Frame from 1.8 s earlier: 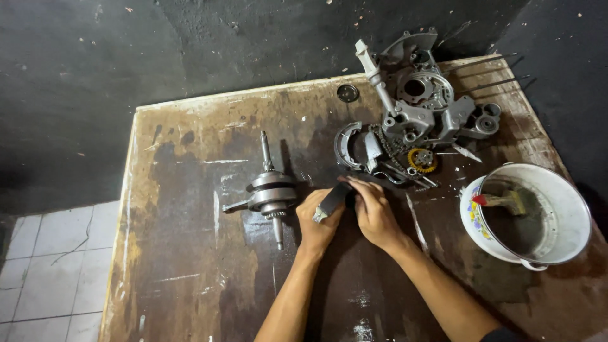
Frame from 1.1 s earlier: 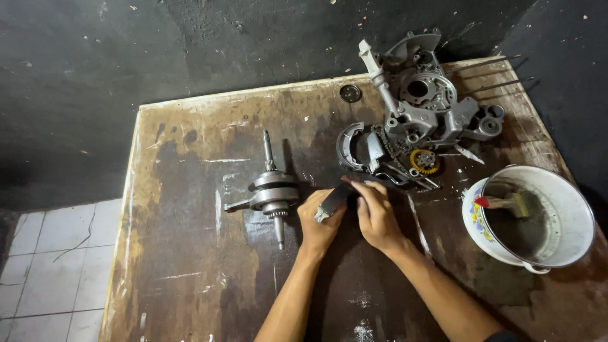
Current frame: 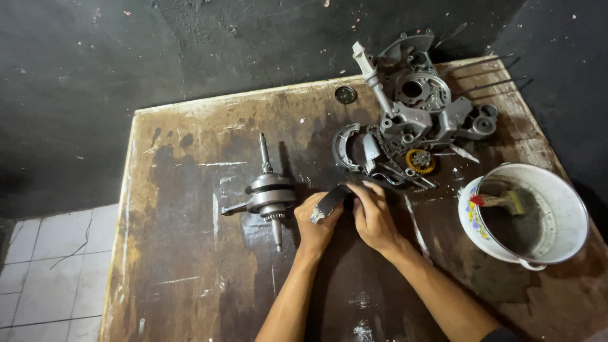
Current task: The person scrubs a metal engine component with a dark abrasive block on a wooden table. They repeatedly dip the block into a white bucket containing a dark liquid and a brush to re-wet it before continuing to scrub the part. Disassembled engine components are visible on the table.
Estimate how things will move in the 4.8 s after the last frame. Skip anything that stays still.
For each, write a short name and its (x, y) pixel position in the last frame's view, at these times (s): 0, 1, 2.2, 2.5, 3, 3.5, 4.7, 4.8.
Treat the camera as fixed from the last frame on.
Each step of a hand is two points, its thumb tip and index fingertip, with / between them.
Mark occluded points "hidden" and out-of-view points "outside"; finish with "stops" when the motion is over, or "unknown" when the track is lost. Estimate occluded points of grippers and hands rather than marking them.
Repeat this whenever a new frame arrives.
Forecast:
dark reddish-brown sandpaper piece: (344, 186) (515, 231) (504, 230) (510, 234) (549, 206) (588, 181) (494, 170) (444, 170)
right hand: (357, 202)/(349, 183) (500, 239)/(501, 230) (506, 248)/(504, 235) (504, 248)/(502, 240) (558, 221)/(570, 212) (588, 198)/outside (500, 180)/(508, 166) (451, 176)/(456, 165)

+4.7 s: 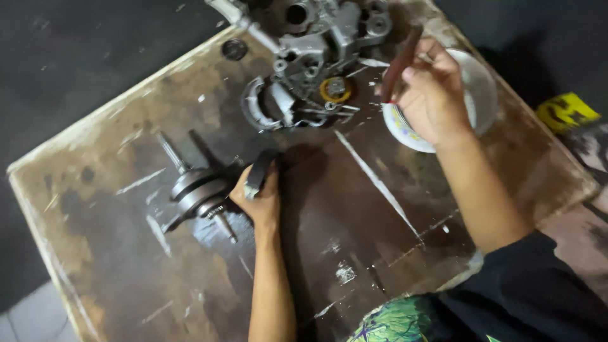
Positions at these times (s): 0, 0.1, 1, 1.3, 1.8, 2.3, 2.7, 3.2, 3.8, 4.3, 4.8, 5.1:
dark reddish-brown sandpaper piece: (400, 65) (352, 85) (262, 152) (260, 152) (252, 181) (245, 184) (251, 168) (252, 183) (250, 197) (252, 192) (255, 161) (262, 169)
left hand: (269, 163)/(263, 163) (269, 164)/(261, 162) (265, 171)/(256, 166) (264, 173)/(255, 167) (252, 171)/(251, 164) (261, 180)/(251, 167) stops
right hand: (409, 74)/(412, 54) (360, 89)/(361, 74) (280, 166)/(263, 149) (275, 173)/(268, 152) (272, 204)/(258, 179) (265, 219)/(247, 189) (268, 193)/(255, 161) (271, 206)/(258, 183) (269, 221)/(249, 200) (269, 220)/(253, 197) (270, 181)/(258, 161) (283, 184)/(267, 172)

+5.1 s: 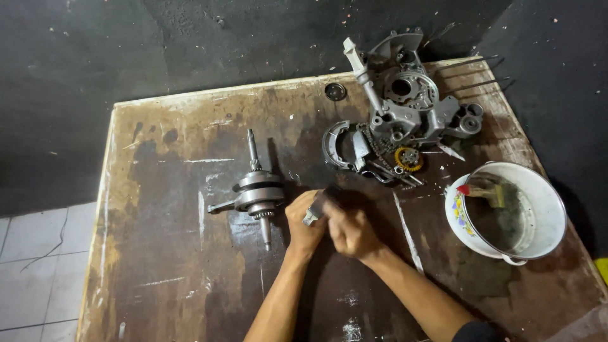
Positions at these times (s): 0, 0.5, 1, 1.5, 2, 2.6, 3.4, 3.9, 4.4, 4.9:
dark reddish-brown sandpaper piece: (323, 200) (328, 196) (331, 191) (330, 190) (323, 199) (328, 194) (323, 204) (320, 202) (331, 188) (327, 193)
right hand: (335, 222)/(326, 204) (339, 213)/(332, 198) (342, 209)/(334, 185) (335, 214)/(332, 188) (332, 221)/(326, 197) (335, 215)/(335, 189) (324, 230)/(327, 201) (322, 240)/(329, 201) (330, 223)/(334, 186) (330, 225)/(335, 191)

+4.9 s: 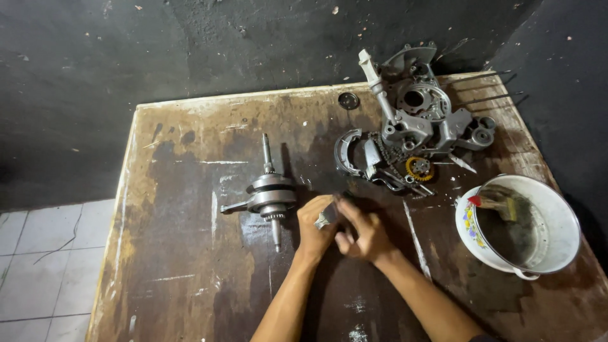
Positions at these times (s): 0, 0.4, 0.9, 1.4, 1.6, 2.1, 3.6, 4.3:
dark reddish-brown sandpaper piece: (337, 201) (348, 211) (340, 207) (325, 214) (343, 207) (338, 216) (330, 208) (348, 191)
right hand: (338, 233)/(344, 199) (335, 238)/(348, 196) (330, 233)/(339, 200) (320, 247)/(328, 211) (331, 235)/(342, 195) (329, 235)/(340, 203) (325, 244)/(336, 204) (352, 208)/(350, 185)

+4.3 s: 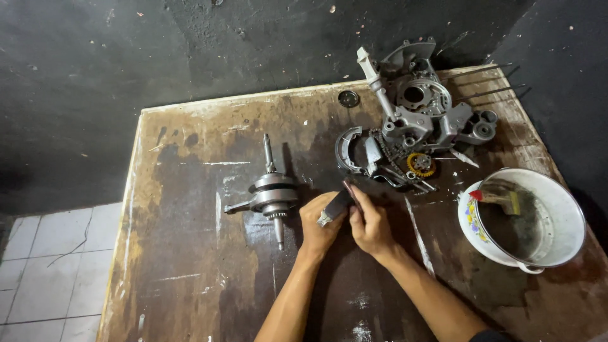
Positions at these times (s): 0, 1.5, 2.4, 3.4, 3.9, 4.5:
dark reddish-brown sandpaper piece: (349, 189) (345, 203) (349, 207) (347, 210) (342, 206) (350, 219)
right hand: (353, 206)/(351, 183) (334, 223)/(344, 189) (339, 218)/(347, 188) (333, 225)/(347, 189) (339, 226)/(345, 195) (344, 227)/(344, 200)

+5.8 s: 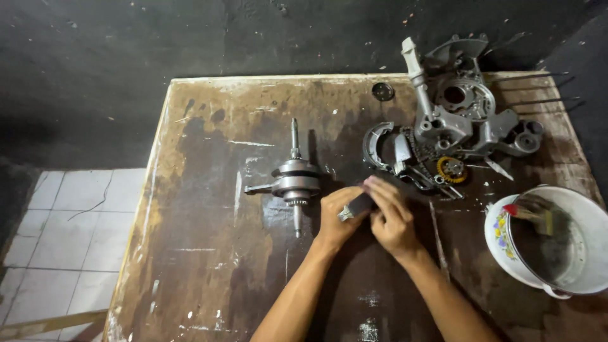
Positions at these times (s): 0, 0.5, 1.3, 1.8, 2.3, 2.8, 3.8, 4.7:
dark reddish-brown sandpaper piece: (368, 183) (373, 184) (361, 190) (375, 196) (359, 197) (379, 202) (373, 179) (382, 196)
right hand: (382, 205)/(369, 184) (374, 212)/(377, 182) (363, 214)/(365, 195) (371, 209)/(375, 189) (360, 223)/(358, 206) (372, 209)/(376, 184) (362, 214)/(378, 181) (371, 203)/(382, 177)

